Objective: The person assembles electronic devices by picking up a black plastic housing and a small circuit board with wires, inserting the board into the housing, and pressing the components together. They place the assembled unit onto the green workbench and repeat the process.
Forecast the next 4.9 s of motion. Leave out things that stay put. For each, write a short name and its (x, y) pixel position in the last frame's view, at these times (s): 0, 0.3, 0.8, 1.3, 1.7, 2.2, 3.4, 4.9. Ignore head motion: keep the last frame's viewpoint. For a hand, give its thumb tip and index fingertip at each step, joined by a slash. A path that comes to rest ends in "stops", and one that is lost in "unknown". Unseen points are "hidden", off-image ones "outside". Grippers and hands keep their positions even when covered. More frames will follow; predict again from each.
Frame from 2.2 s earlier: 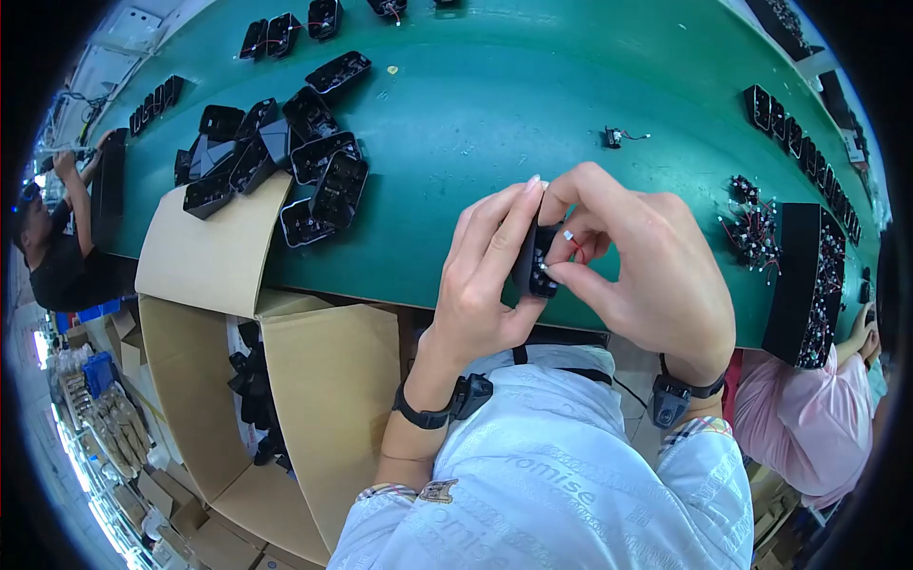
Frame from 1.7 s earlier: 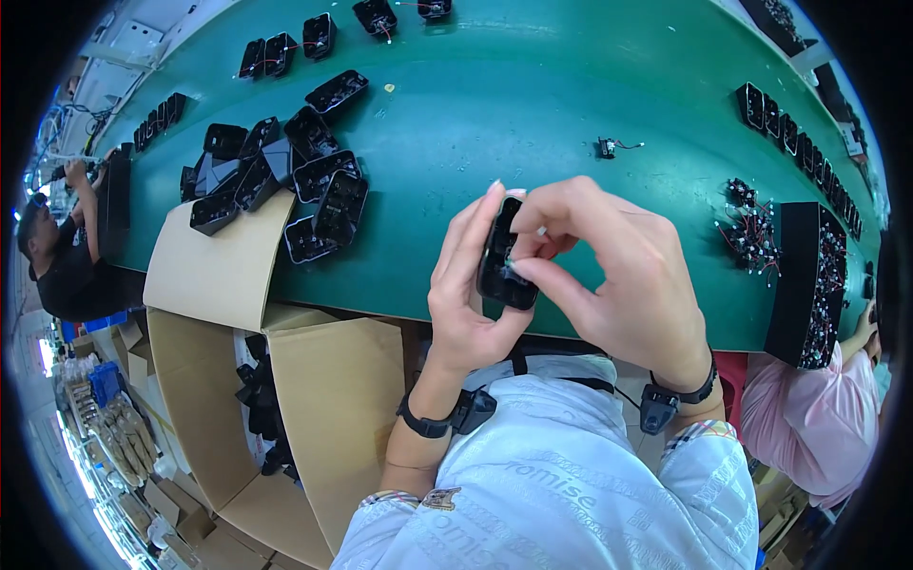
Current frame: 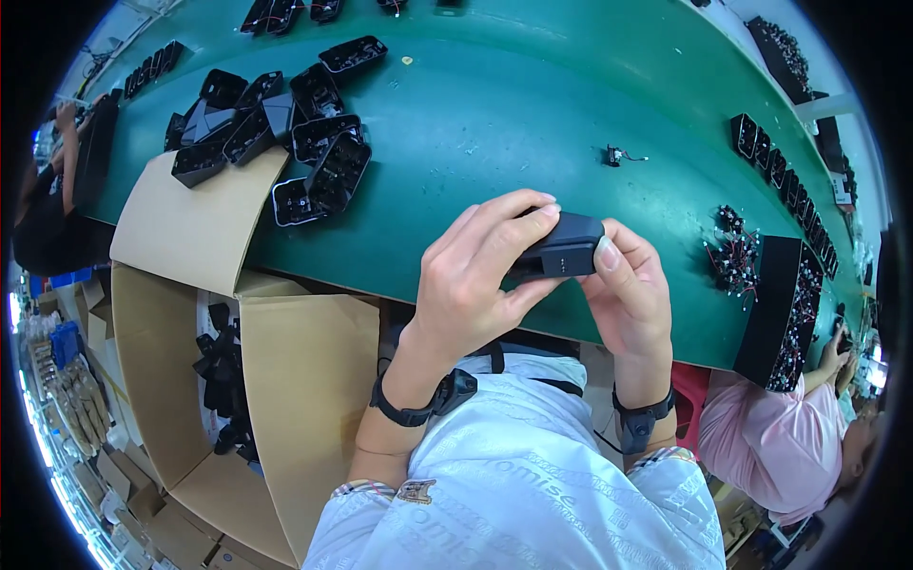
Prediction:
black plastic housing: (559, 245) (543, 238) (454, 7) outside outside stops
black plastic housing: (340, 174) (340, 174) (340, 174) (340, 174) (340, 174) (495, 199) (522, 192) (522, 192)
small circuit board with wires: (613, 157) (613, 157) (613, 157) (613, 157) (613, 157) (613, 157) (581, 238) (597, 253)
left hand: (559, 263)/(550, 211) (557, 264)/(541, 209) (501, 207)/(462, 141) (484, 199)/(473, 156) (356, 204)/(320, 148) (484, 225)/(480, 153) (561, 241)/(589, 211) (547, 271)/(523, 194)
right hand: (608, 247)/(580, 248) (580, 247)/(581, 202) (524, 56)/(503, 20) (511, 11)/outside (634, 146)/(632, 107) (621, 201)/(620, 163) (598, 257)/(611, 240) (606, 255)/(616, 251)

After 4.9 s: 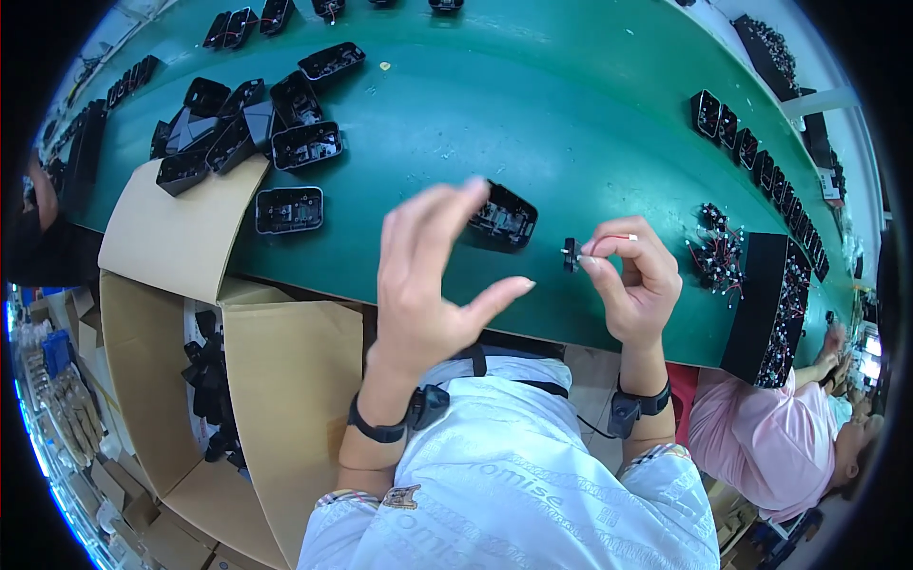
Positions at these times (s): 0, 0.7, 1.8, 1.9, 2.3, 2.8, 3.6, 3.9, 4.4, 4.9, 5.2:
black plastic housing: (501, 214) (514, 245) (543, 226) (543, 226) (542, 233) (630, 56) (606, 44) stops
black plastic housing: (290, 209) (290, 209) (290, 209) (290, 209) (290, 209) (290, 209) (426, 223) (477, 217) (485, 218) stops
small circuit board with wires: (571, 255) (523, 258) hidden hidden hidden hidden hidden hidden hidden hidden hidden
small circuit board with wires: hidden hidden hidden hidden hidden hidden hidden hidden (671, 130) (671, 130) (627, 97)
bunch of wired circuit boards: (718, 258) (718, 258) (718, 258) (718, 258) (718, 258) (723, 258) (731, 257) (700, 228) (676, 227) stops
left hand: (520, 275)/(493, 198) (513, 288)/(526, 183) (558, 274)/(526, 185) (564, 270)/(520, 188) (557, 278)/(502, 170) (331, 226)/(292, 184) (445, 250)/(440, 203) (492, 241)/(493, 171) (498, 247)/(496, 171) (491, 243)/(486, 164) (494, 244)/(488, 167)
right hand: (580, 257)/(590, 253) (537, 265)/(542, 253) (559, 294)/(550, 261) (568, 290)/(554, 264) (574, 275)/(560, 265) (615, 83)/(635, 76) (723, 273)/(735, 236) (687, 234)/(687, 204) (722, 212)/(723, 195) (675, 124)/(677, 113) (631, 100)/(639, 91)

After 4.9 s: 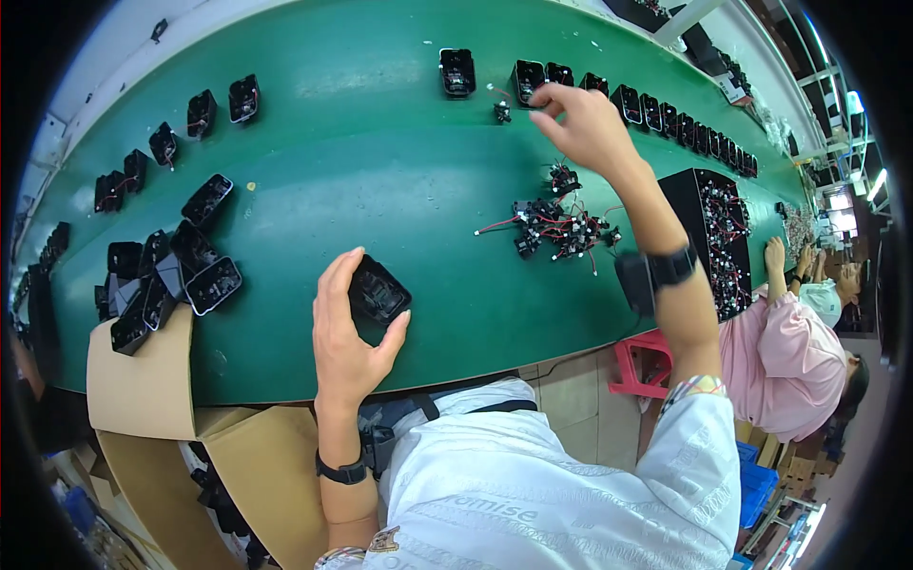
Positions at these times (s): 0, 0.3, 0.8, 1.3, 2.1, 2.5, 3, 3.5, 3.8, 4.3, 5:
black plastic housing: (378, 291) (381, 290) (380, 292) (377, 293) (370, 317) (352, 345) (377, 336) (400, 349) (397, 352) (418, 337) (340, 79)
small circuit board with wires: hidden hidden hidden (441, 251) (439, 288) (427, 291) (459, 281) (430, 358) (429, 360) hidden hidden
small circuit board with wires: (502, 111) (482, 115) (455, 229) (418, 269) (433, 253) stops
right hand: (533, 122)/(534, 109) (487, 116)/(492, 103) (462, 234)/(450, 220) (442, 257)/(436, 244) (445, 294)/(442, 273) (434, 302)/(428, 281) (465, 279)/(461, 269) (431, 368)/(431, 352) (431, 368)/(428, 350) (499, 363)/(447, 348) (336, 107)/(356, 89)

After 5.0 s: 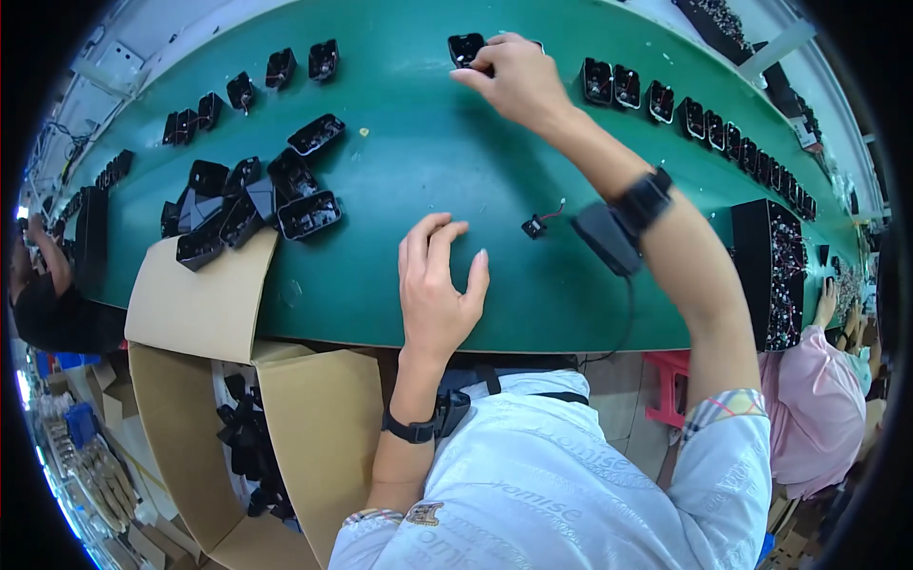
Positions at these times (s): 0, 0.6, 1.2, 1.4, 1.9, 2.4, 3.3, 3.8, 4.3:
black plastic housing: (468, 51) (430, 64) stops
black plastic housing: (308, 215) (308, 215) (387, 228) (452, 242) (475, 264) (484, 262) (478, 288) (507, 275) (520, 279)
small circuit board with wires: (535, 227) (535, 227) (543, 241) (545, 246) (516, 268) (510, 275) (499, 289) hidden hidden
left hand: (478, 256)/(460, 225) (400, 242)/(378, 217) (404, 236)/(382, 194) (466, 268)/(442, 199) (492, 297)/(460, 211) (502, 305)/(461, 210) (506, 323)/(466, 236) (523, 307)/(492, 229) (547, 316)/(510, 231)
right hand: (458, 77)/(477, 65) (478, 110)/(498, 85) (532, 227)/(554, 229) (541, 250)/(542, 239) (525, 273)/(525, 259) (520, 280)/(522, 269) (525, 340)/(508, 300) (543, 307)/(533, 297) (549, 329)/(545, 307)

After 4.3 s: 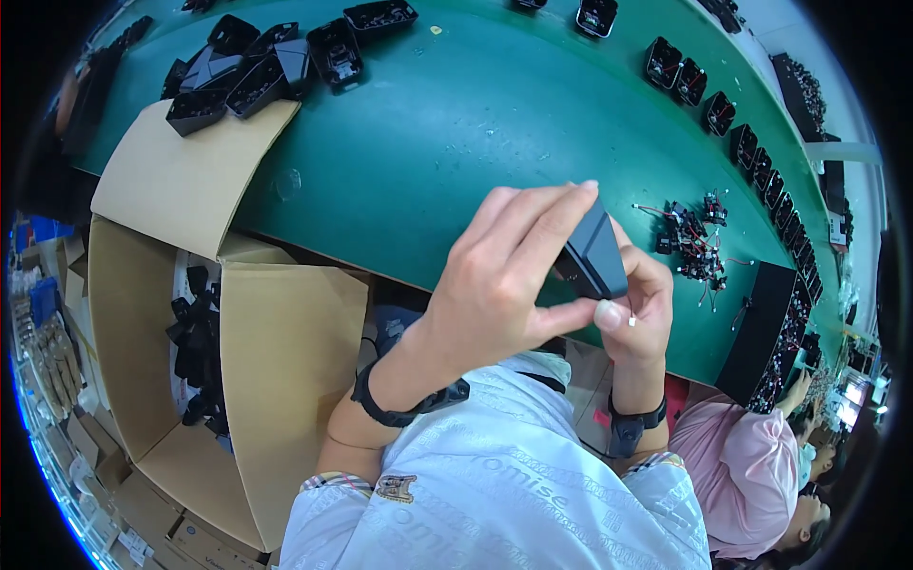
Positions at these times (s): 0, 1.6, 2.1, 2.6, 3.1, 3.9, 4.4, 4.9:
black plastic housing: (593, 249) outside stops
black plastic housing: (379, 17) (565, 154) (597, 176) (566, 197) (560, 191) (561, 219) (580, 212) (569, 219)
small circuit board with wires: hidden hidden hidden (661, 203) (603, 213) (534, 244) (535, 240) (541, 249)
left hand: (590, 299)/(595, 191) (528, 176)/(549, 132) (574, 194)/(589, 136) (560, 228)/(565, 159) (532, 207)/(546, 136) (508, 220)/(556, 149) (528, 213)/(562, 162) (541, 230)/(552, 180)
right hand: (593, 314)/(593, 288) (668, 245)/(678, 216) (686, 221)/(689, 205) (669, 207)/(671, 196) (611, 215)/(618, 207) (553, 264)/(570, 247) (551, 266)/(566, 252) (556, 275)/(567, 258)

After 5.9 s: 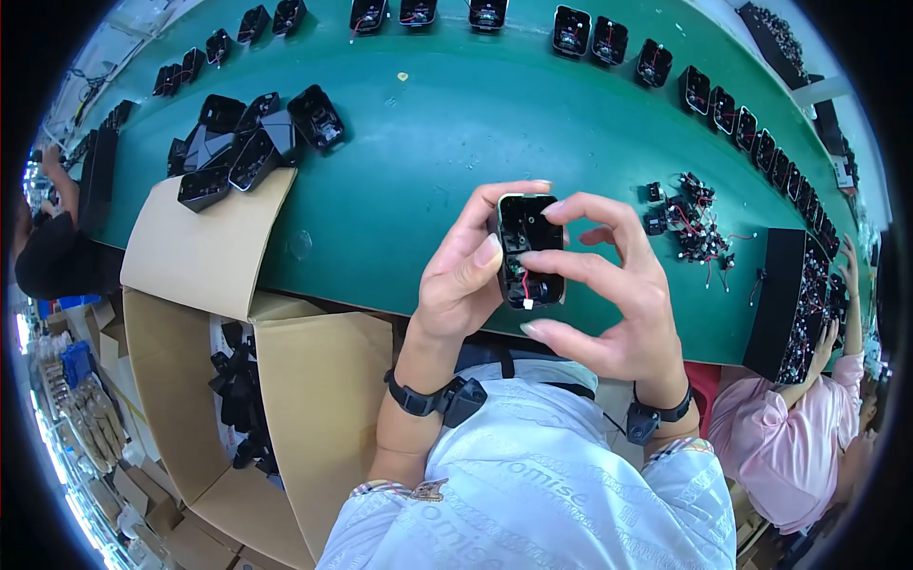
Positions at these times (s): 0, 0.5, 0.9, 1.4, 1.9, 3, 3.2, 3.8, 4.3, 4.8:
black plastic housing: (531, 251) (500, 236) outside (493, 2) stops
black plastic housing: (317, 118) (317, 118) (317, 118) (317, 118) (327, 110) (481, 160) (482, 160) (496, 191) (508, 213) (510, 216)
small circuit board with wires: (521, 266) (503, 256) hidden hidden hidden hidden hidden hidden hidden hidden
small circuit board with wires: hidden hidden hidden hidden hidden (548, 157) (548, 157) (564, 200) (517, 228) (519, 227)
bunch of wired circuit boards: (690, 221) (690, 221) (690, 221) (690, 221) (671, 216) (618, 248) stops
left hand: (488, 244)/(537, 184) (479, 212)/(506, 156) (504, 216)/(480, 166) (495, 212)/(489, 181) (391, 152)/(350, 115) (497, 218)/(454, 135) (502, 212)/(455, 130) (513, 227)/(478, 144) (531, 253)/(478, 156) (531, 258)/(499, 170)
right hand: (542, 318)/(536, 262) (522, 289)/(528, 246) (528, 31)/(536, 16) (538, 40)/(537, 19) (661, 209)/(664, 182) (586, 200)/(583, 168) (569, 179)/(564, 149) (569, 197)/(567, 191) (531, 224)/(528, 210) (535, 238)/(529, 223)

